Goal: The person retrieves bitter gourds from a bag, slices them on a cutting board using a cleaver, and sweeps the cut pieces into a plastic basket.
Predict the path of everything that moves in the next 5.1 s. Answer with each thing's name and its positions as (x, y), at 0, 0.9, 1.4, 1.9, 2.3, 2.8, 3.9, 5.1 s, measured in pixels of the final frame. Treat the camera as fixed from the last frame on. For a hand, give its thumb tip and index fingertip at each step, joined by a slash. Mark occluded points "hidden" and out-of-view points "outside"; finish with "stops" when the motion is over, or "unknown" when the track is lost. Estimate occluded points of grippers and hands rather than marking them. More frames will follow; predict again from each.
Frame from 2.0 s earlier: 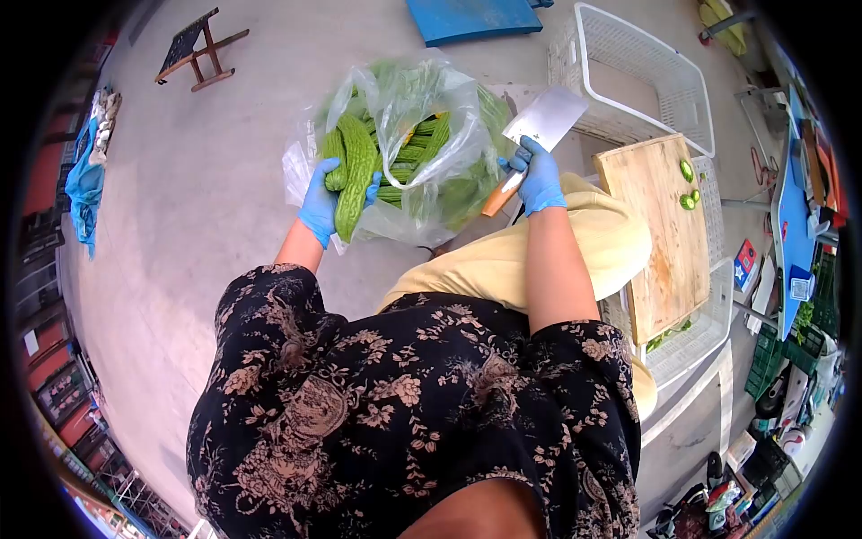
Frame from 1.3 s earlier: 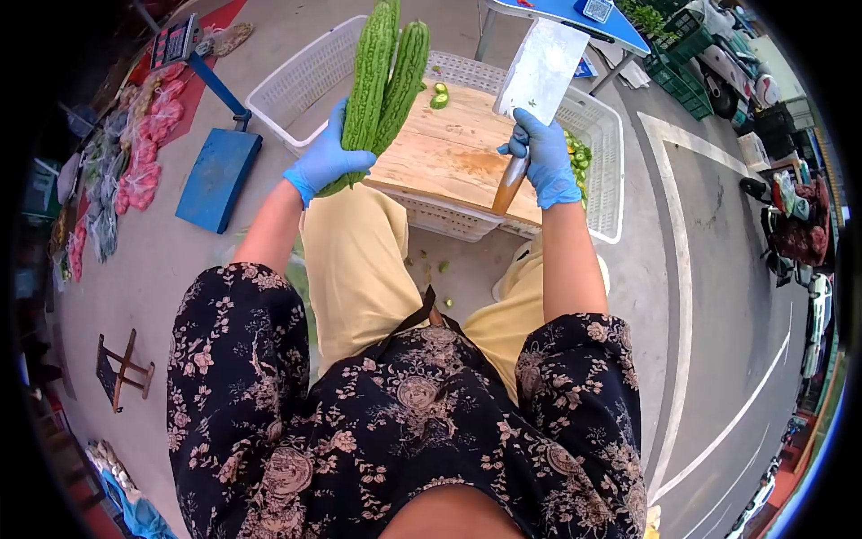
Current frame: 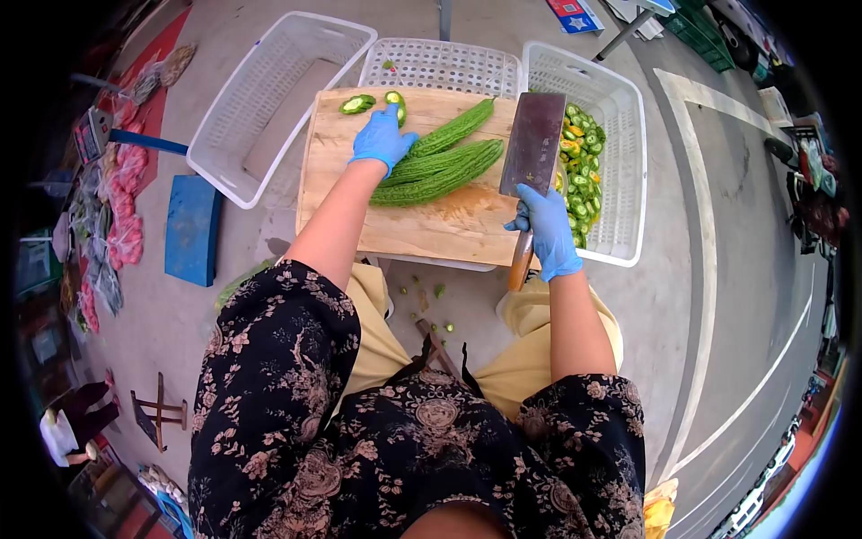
cleaver with wooden handle: (532, 159) (587, 158) (606, 161) (566, 156) (562, 152) (552, 166) (501, 196) (508, 183)
curved bitter gourd: (442, 181) (442, 181) (430, 175) (434, 173) (430, 171) (440, 196) (398, 210) (397, 186)
straight slim bitter gourd: (428, 164) (428, 164) (420, 158) (397, 151) stops
long bitter gourd: (447, 132) (447, 132) (433, 127) (398, 110) (386, 113) stops
small bitter gourd end pieces: (395, 105) (452, 76) hidden hidden hidden hidden hidden hidden
left hand: (417, 137)/(391, 103) (481, 81)/(457, 67) (411, 163)/(409, 133) (392, 144)/(394, 110) (447, 183)/(460, 151) (459, 197)/(458, 179) (371, 200)/(371, 202) (427, 192)/(444, 179)
right hand: (520, 187)/(517, 191) (567, 177)/(563, 177) (583, 175)/(577, 177) (548, 172)/(547, 175) (546, 171)/(543, 174) (548, 199)/(547, 199) (518, 232)/(521, 234) (519, 217)/(523, 221)

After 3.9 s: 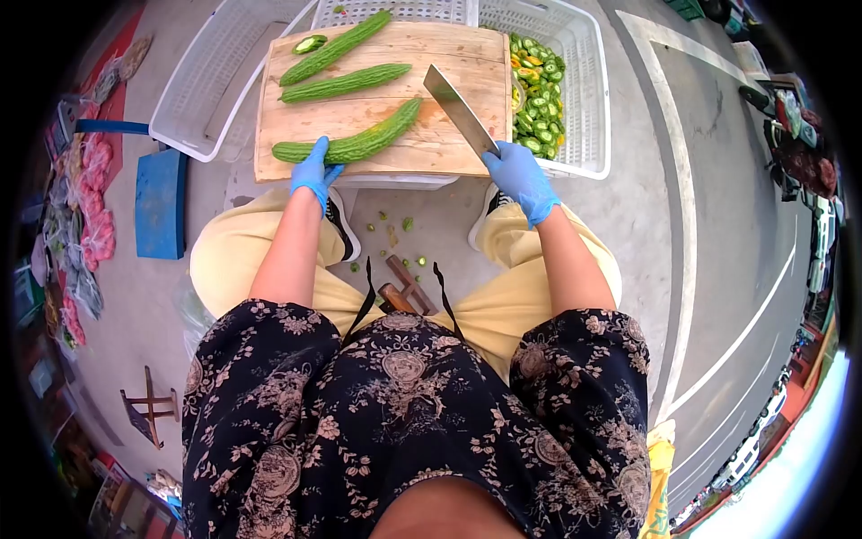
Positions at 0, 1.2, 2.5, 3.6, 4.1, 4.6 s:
cleaver with wooden handle: (465, 116) (472, 101) (446, 123) (463, 89) (471, 85) (490, 81)
curved bitter gourd: (354, 146) (350, 119) (334, 115) (328, 104) (326, 112) (374, 105)
left hand: (324, 138)/(325, 142) (382, 121)/(401, 105) (381, 119)/(390, 100) (354, 71)/(351, 57) (355, 109)/(361, 92) (343, 85)/(341, 76)
right hand: (487, 153)/(491, 157) (487, 136)/(492, 142) (449, 159)/(449, 168) (464, 121)/(468, 128) (470, 116)/(474, 124) (485, 115)/(487, 123)

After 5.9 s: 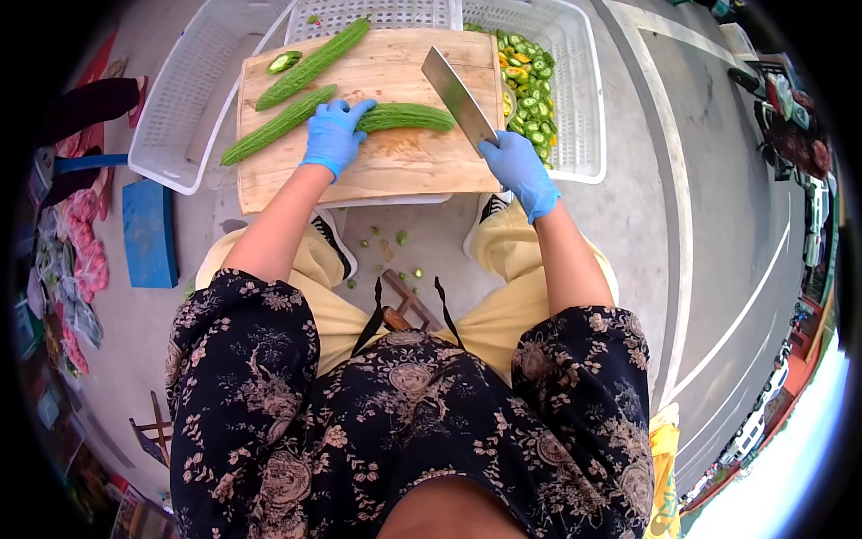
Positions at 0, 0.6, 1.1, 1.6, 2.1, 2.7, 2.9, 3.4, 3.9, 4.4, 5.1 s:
cleaver with wooden handle: (462, 104) (462, 108) (452, 103) (451, 92) (439, 93) (438, 93) (432, 96) (439, 93) (443, 93) (443, 87) (426, 85)
left hand: (358, 134)/(371, 103) (386, 122)/(390, 101) (386, 122)/(392, 102) (387, 122)/(391, 101) (387, 123)/(390, 102) (385, 124)/(377, 100) (386, 123)/(377, 98) (371, 130)/(359, 102) (383, 127)/(373, 100) stops
right hand: (482, 144)/(486, 152) (486, 146)/(489, 153) (474, 145)/(478, 150) (466, 129)/(470, 139) (458, 136)/(464, 147) (453, 132)/(456, 138) (451, 134)/(455, 141) (452, 129)/(454, 138) (460, 133)/(468, 143) (456, 127)/(460, 138) (445, 124)/(447, 132)

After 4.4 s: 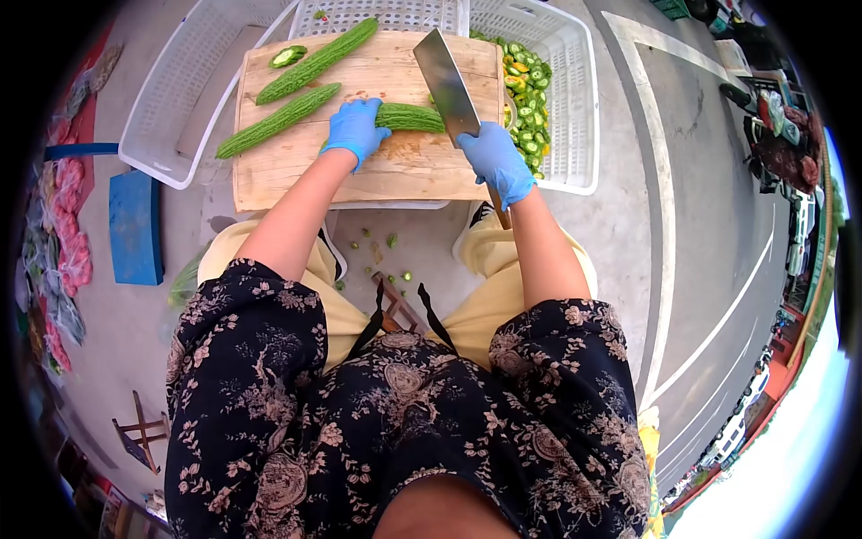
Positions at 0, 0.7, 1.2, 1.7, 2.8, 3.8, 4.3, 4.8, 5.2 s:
cleaver with wooden handle: (450, 96) (434, 92) (417, 92) (425, 96) (418, 90) (414, 91) (427, 100) stops
left hand: (385, 133)/(377, 104) (385, 134)/(377, 105) (380, 136)/(373, 102) (359, 141)/(355, 116) (364, 140)/(360, 116) (372, 140)/(371, 116) (380, 138)/(379, 113) (379, 139)/(373, 112) (367, 138)/(365, 121)
right hand: (460, 136)/(462, 146) (450, 132)/(451, 140) (433, 133)/(439, 139) (439, 131)/(444, 142) (432, 134)/(435, 141) (432, 135)/(434, 143) (449, 141)/(455, 149) (434, 139)/(441, 147) (440, 141)/(447, 148)

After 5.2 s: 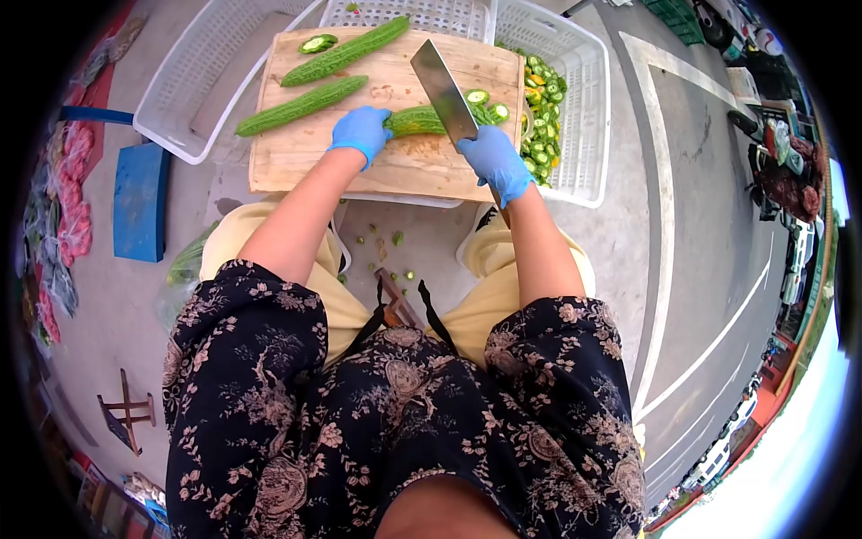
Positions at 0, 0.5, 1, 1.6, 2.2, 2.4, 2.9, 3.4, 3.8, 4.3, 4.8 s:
cleaver with wooden handle: (447, 100) (434, 94) (441, 101) (436, 96) (428, 101) (425, 95) (447, 89) (435, 106) (413, 93) (433, 102) (412, 98)
left hand: (389, 132)/(388, 116) (388, 134)/(389, 118) (390, 131)/(391, 113) (387, 130)/(382, 112) (377, 134)/(373, 121) (375, 129)/(370, 119) (374, 127)/(368, 123) (375, 125)/(370, 121) (376, 127)/(374, 113) stops
right hand: (462, 142)/(467, 149) (445, 138)/(450, 146) (453, 139)/(463, 154) (446, 136)/(450, 145) (445, 141)/(456, 152) (439, 135)/(447, 146) (453, 134)/(460, 143) (448, 142)/(460, 159) (423, 136)/(434, 143) (447, 143)/(452, 152) (428, 142)/(433, 151)

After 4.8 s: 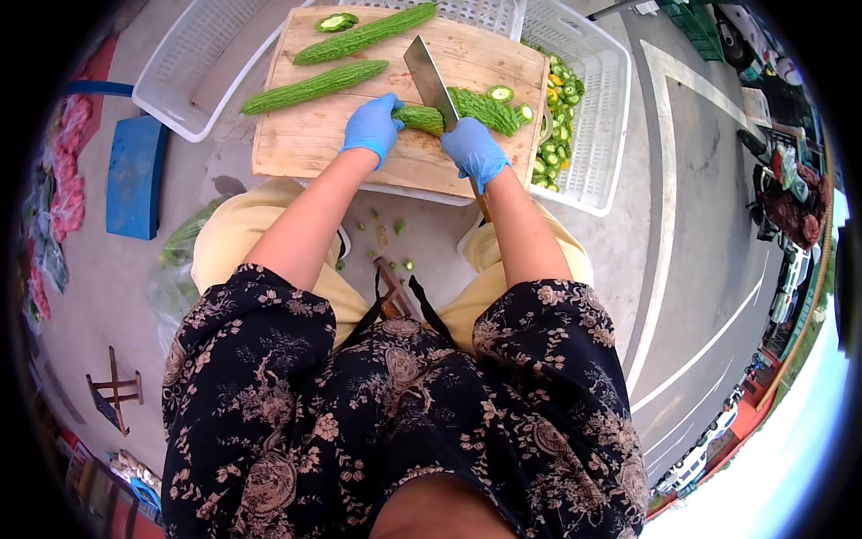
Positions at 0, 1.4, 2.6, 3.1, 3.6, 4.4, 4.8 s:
left hand: (399, 119)/(397, 105) (401, 120)/(394, 109) (400, 114)/(398, 106) (400, 110)/(398, 107) (398, 112)/(396, 109) (377, 108)/(381, 105) (403, 115)/(388, 101)

